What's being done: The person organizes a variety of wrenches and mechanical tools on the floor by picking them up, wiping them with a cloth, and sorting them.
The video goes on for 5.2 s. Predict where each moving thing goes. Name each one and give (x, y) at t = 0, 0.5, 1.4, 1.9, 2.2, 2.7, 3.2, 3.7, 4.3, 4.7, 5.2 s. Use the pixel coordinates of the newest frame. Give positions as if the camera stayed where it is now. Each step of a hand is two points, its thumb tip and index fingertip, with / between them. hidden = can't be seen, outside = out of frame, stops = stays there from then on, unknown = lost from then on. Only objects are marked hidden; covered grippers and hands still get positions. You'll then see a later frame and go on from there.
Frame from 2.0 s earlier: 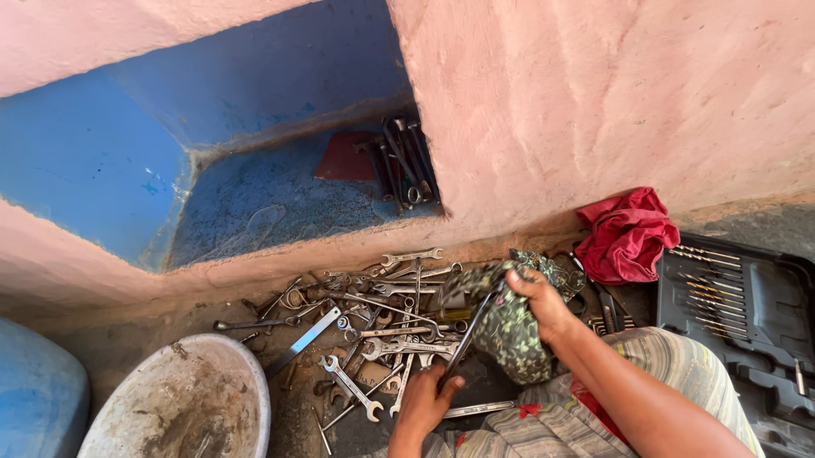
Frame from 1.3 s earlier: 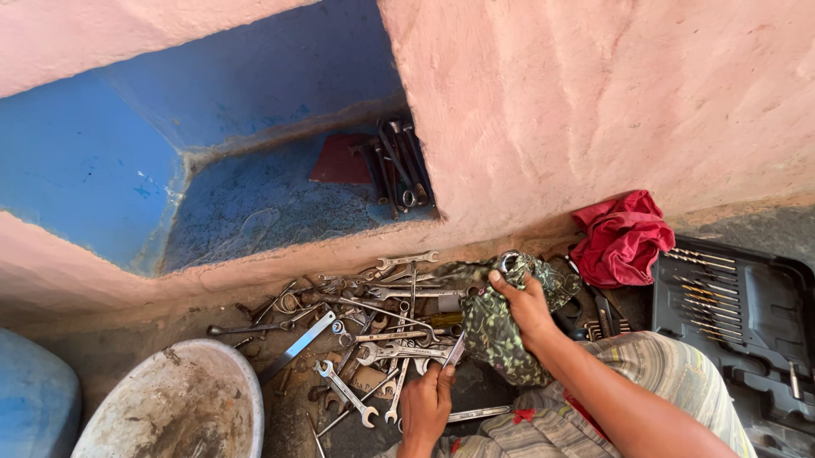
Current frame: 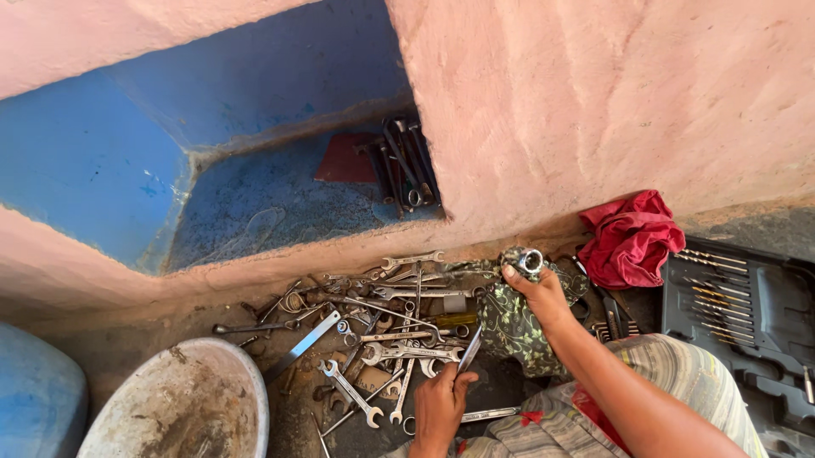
green camouflage cloth: (522, 321) (511, 344) (523, 319) (522, 319) (524, 318) (515, 347) (525, 350) (515, 347) (515, 344) (512, 341) (448, 312)
long double ring wrench: (484, 327) (474, 307) (391, 362) (392, 362) (388, 363) (394, 356) (389, 364) (390, 359) (376, 367) (387, 350) (384, 210)
left hand: (469, 373)/(460, 377) (457, 374)/(448, 363) (374, 364)/(379, 356) (379, 363)/(384, 358) (365, 368)/(368, 362) (359, 369)/(365, 361) (357, 370)/(363, 365) (356, 370)/(363, 364) (345, 376)/(353, 370) (351, 361)/(357, 346) (380, 344)/(384, 335)
right hand: (503, 271)/(503, 273) (455, 326)/(461, 330) (476, 366)/(466, 346) (461, 366)/(463, 344) (483, 341)/(473, 328) (475, 318)/(471, 314) (472, 359)/(483, 344) (467, 333)/(465, 324) (464, 345)/(472, 317) (468, 345)/(490, 330) (431, 248)/(435, 262)

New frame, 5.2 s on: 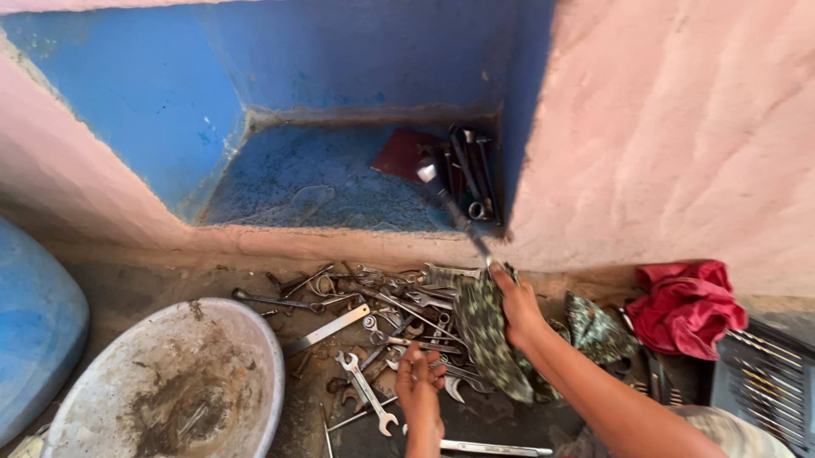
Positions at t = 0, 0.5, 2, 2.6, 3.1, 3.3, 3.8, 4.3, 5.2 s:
green camouflage cloth: (497, 337) (474, 295) (581, 364) (571, 374) (568, 378) (573, 386) (566, 387) (558, 369) (549, 394)
long double ring wrench: (461, 216) (467, 168) (485, 178) stops
small open-end wrench: hidden hidden hidden (450, 383) (474, 385) (490, 394) (489, 398) (480, 384) (493, 383)
left hand: (418, 352)/(420, 344) (418, 355)/(419, 350) (443, 389)/(445, 360) (439, 385)/(443, 379) (467, 413)/(463, 398) (481, 423)/(476, 407) (485, 415)/(483, 402) (475, 402)/(473, 394) (479, 400)/(458, 373)
right hand: (495, 267)/(491, 282) (462, 195)/(465, 206) (610, 301)/(620, 297) (574, 323)/(588, 311) (551, 343)/(560, 325) (530, 370)/(524, 366) (518, 383)/(535, 372) (556, 327)/(555, 323) (485, 394)/(482, 390)

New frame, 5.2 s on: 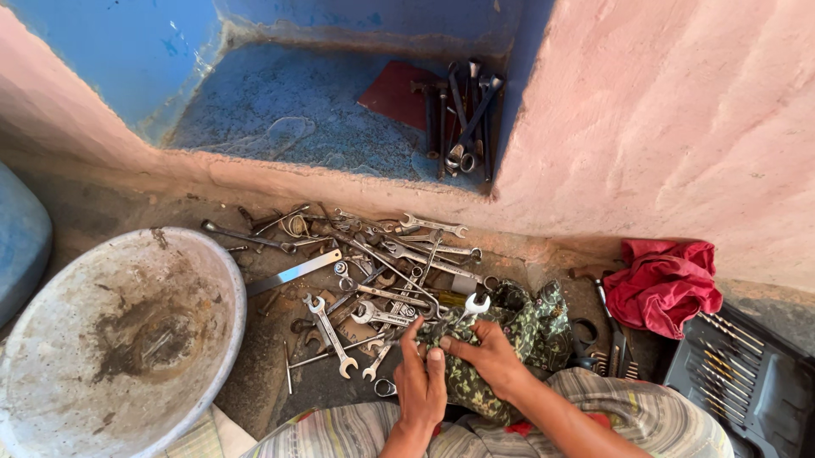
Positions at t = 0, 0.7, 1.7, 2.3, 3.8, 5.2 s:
green camouflage cloth: (507, 346) (502, 346) (515, 336) (503, 349) (489, 348) (563, 330)
small open-end wrench: (452, 331) (485, 308) (434, 325) (391, 325) (416, 287) (402, 115)
left hand: (435, 346)/(419, 318) (449, 347)/(453, 349) (433, 336)/(428, 320) (392, 322)/(395, 318) (383, 315)/(378, 304) (381, 323)/(374, 313)
right hand: (444, 341)/(441, 336) (470, 325)/(473, 319) (465, 369)/(466, 345) (479, 311)/(475, 304) (452, 312)/(459, 306) (621, 265)/(640, 277)

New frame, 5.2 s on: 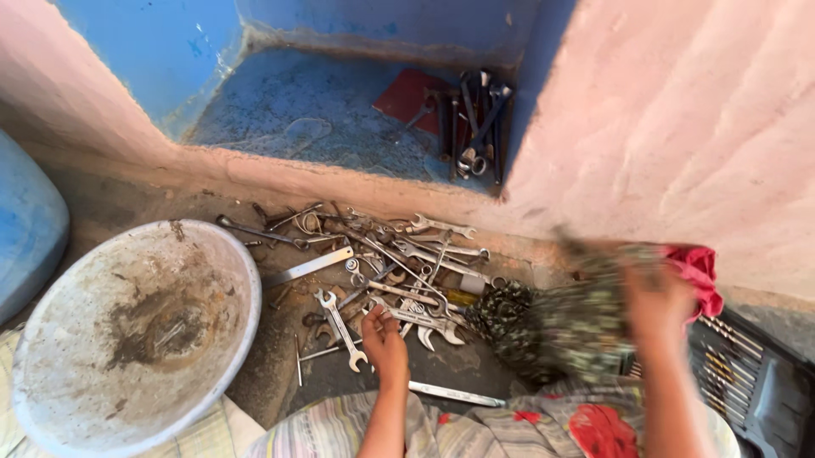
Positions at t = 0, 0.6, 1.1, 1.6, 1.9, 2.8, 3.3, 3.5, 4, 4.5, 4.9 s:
green camouflage cloth: (567, 324) (537, 327) (528, 333) (518, 340) (531, 336) (518, 330) (510, 332) (514, 335) (514, 340) (523, 349) (535, 334)
large open-end wrench: (418, 319) (418, 319) (416, 315) (467, 328) (483, 334) (454, 337) (414, 317) (418, 307) (437, 315) (491, 325) (482, 334)
left hand: (391, 316)/(384, 307) (394, 313)/(386, 309) (387, 304)/(392, 303) (427, 342)/(426, 332) (441, 350)/(441, 339) (426, 335)/(428, 327) (409, 326)/(411, 315) (429, 325)/(440, 319) (438, 333)/(449, 335) (474, 348)/(475, 359) (471, 352)/(469, 362)
right hand: (623, 262)/(641, 275) (546, 283)/(566, 283) (523, 293)/(544, 291) (489, 324)/(474, 310) (455, 369)/(460, 338) (457, 373)/(460, 344) (455, 368)/(456, 345) (456, 365)/(453, 337) (488, 320)/(487, 302) (487, 311)/(491, 298) (530, 276)/(535, 270)

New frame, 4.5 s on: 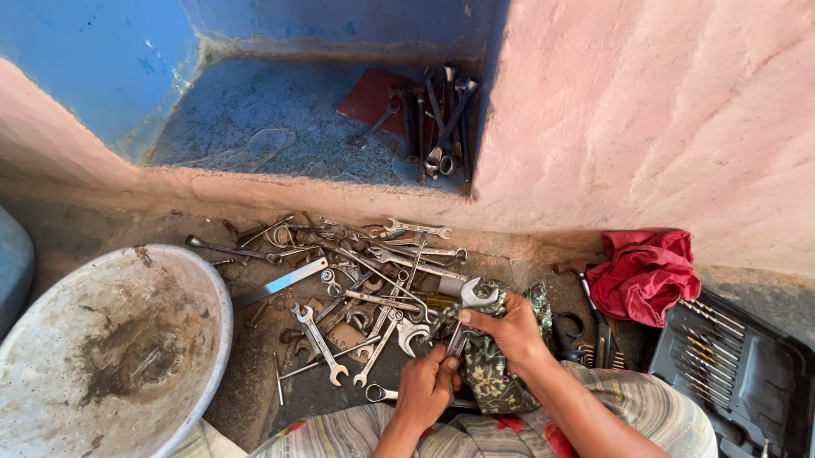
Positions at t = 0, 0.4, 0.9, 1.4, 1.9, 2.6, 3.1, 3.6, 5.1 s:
green camouflage cloth: (499, 354) (512, 335) (510, 342) (502, 335) (495, 343) (497, 340) (497, 337) (495, 337) (490, 349)
large open-end wrench: (460, 336) (457, 341) (454, 357) (458, 348) (452, 345) (450, 345) (436, 340) (399, 320) (362, 329)
left hand: (451, 356)/(453, 367) (449, 359)/(447, 370) (442, 371)/(440, 368) (449, 364)/(449, 375) (445, 363)/(447, 372) (434, 365)/(439, 372) (435, 354)/(444, 360) (415, 334)/(420, 324) (383, 331)/(384, 324)
right hand: (461, 317)/(465, 303) (503, 277)/(508, 270) (472, 339)/(472, 311) (504, 268)/(513, 260) (471, 311)/(477, 278) (483, 307)/(491, 285) (488, 293)/(499, 275) (436, 361)/(438, 333) (453, 340)/(461, 302)

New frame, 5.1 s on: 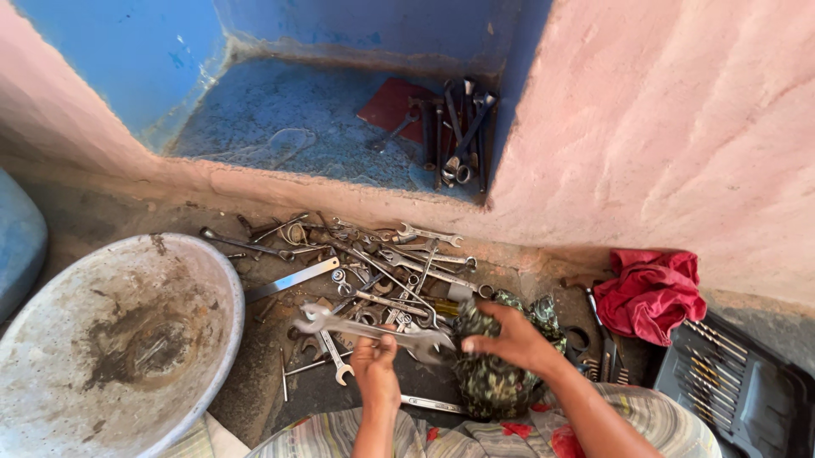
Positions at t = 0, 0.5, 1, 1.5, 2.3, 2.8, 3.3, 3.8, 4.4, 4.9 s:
green camouflage cloth: (499, 360) (495, 357) (461, 352) (440, 291) (526, 348) (520, 351) (519, 347) (523, 351) (534, 354) (532, 338)
large open-end wrench: (373, 332) (403, 323) (417, 247) (399, 138) (407, 105) stops
slim combination wrench: (381, 359) (381, 359) (381, 359) (381, 359) (381, 359) (381, 359) (381, 359) (377, 355) (417, 334) (407, 313)
left hand: (393, 335)/(394, 329) (415, 334)/(420, 327) (392, 329)/(392, 320) (392, 328)/(390, 320) (390, 335)/(385, 326) (402, 341)/(405, 308) (394, 326)/(396, 309) (390, 343)/(392, 334) (394, 369)/(390, 356) (404, 380)/(413, 362)
right hand: (463, 348)/(473, 312) (443, 375)/(445, 375) (429, 287)/(442, 283) (411, 193)/(428, 194) (562, 292)/(579, 282) (521, 312)/(537, 298) (517, 305)/(532, 293) (515, 311)/(529, 296) (541, 286)/(537, 298) (490, 359)/(489, 341)

